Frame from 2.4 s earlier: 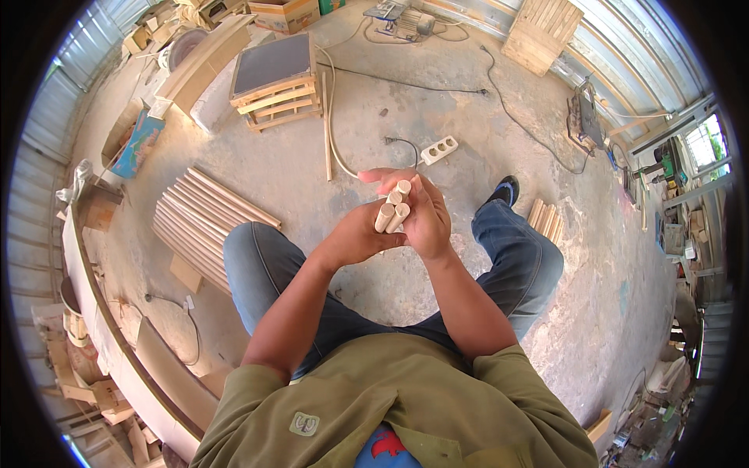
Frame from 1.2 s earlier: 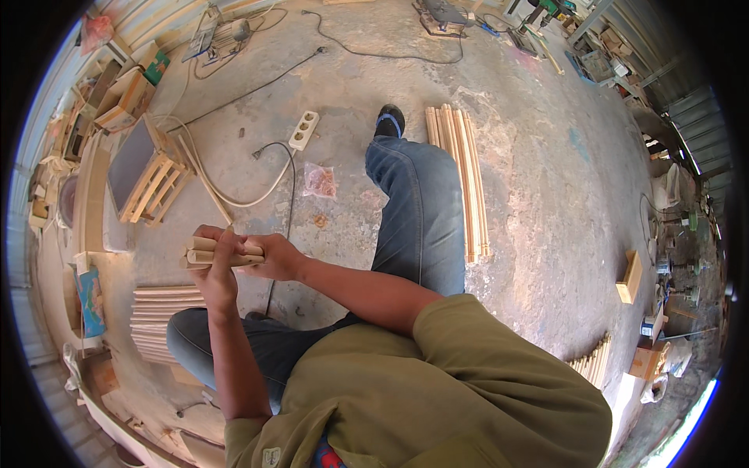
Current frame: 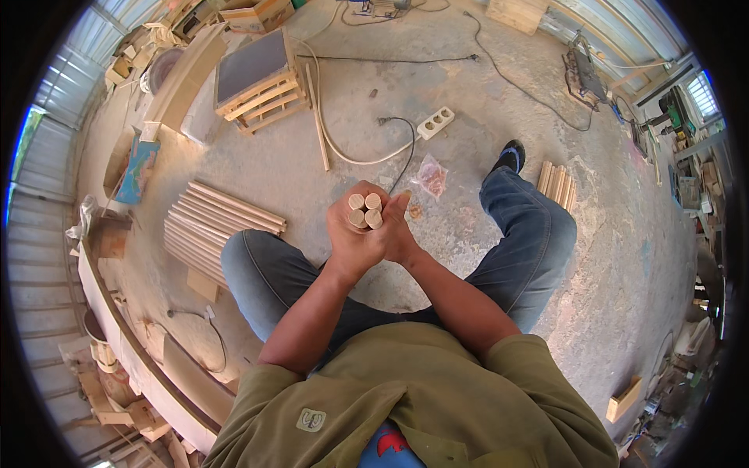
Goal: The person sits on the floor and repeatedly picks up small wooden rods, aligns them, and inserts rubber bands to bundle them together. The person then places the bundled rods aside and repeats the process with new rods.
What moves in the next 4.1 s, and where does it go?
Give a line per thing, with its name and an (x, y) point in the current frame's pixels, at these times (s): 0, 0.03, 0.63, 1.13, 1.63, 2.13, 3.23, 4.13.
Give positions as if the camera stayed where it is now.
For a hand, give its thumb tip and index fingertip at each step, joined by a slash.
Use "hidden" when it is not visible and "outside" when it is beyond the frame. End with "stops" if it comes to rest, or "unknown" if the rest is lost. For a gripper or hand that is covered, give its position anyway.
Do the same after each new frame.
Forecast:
bundle of four wooden rods: (365, 213) (366, 214) (363, 252) (369, 219) (355, 214) (350, 199) (372, 181) (374, 187)
thin rubber band: hidden hidden hidden hidden (422, 198) (400, 153) (387, 184) (400, 181)
left hand: (399, 198)/(386, 208) (398, 198)/(386, 209) (396, 225)/(384, 235) (395, 225)/(380, 232) (367, 211)/(352, 222) (374, 180)/(363, 190) (407, 183)/(395, 173) (402, 187)/(393, 175)
right hand: (360, 236)/(356, 220) (360, 236)/(356, 220) (420, 224)/(420, 221) (413, 217)/(414, 216) (414, 204)/(418, 200) (405, 154)/(403, 149) (356, 186)/(389, 172) (411, 168)/(415, 155)

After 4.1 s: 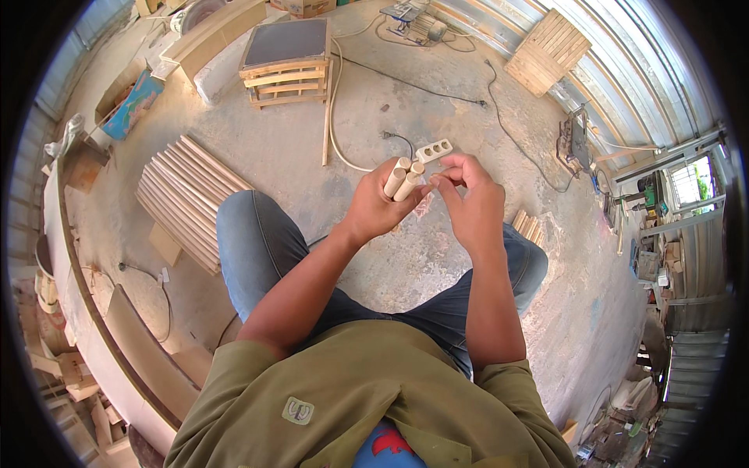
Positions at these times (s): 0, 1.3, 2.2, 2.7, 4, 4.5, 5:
bundle of four wooden rods: (399, 184) (385, 176) (418, 208) (416, 194) (403, 202) (404, 202) (361, 172)
thin rubber band: (426, 185) (399, 199) (395, 223) (450, 192) (433, 202) hidden hidden
left hand: (425, 190)/(418, 179) (407, 187)/(397, 183) (435, 220)/(432, 205) (425, 204)/(416, 194) (419, 209)/(408, 202) (429, 217)/(424, 200) (395, 128)/(375, 134)
right hand: (440, 176)/(446, 167) (421, 236)/(438, 226) (395, 232)/(410, 144) (455, 180)/(458, 165) (473, 199)/(480, 167) (405, 207)/(401, 125) (354, 233)/(363, 211)

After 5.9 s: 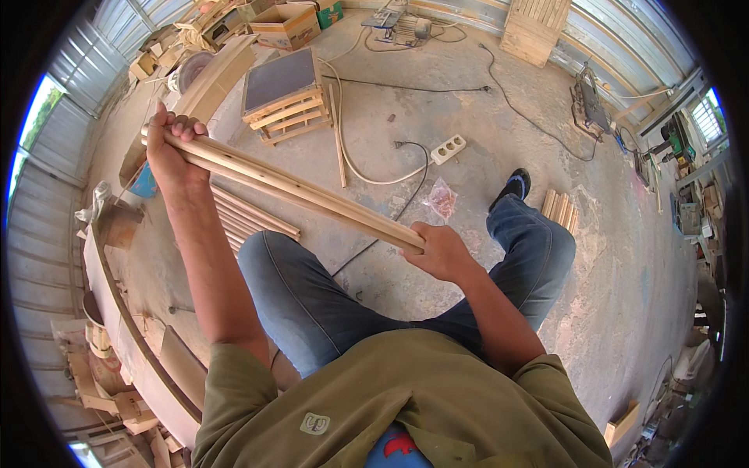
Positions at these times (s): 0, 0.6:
bundle of four wooden rods: (287, 190) (421, 204)
left hand: (170, 105)/(178, 115) (433, 206)/(424, 200)
right hand: (399, 253)/(409, 237) (412, 224)/(427, 187)

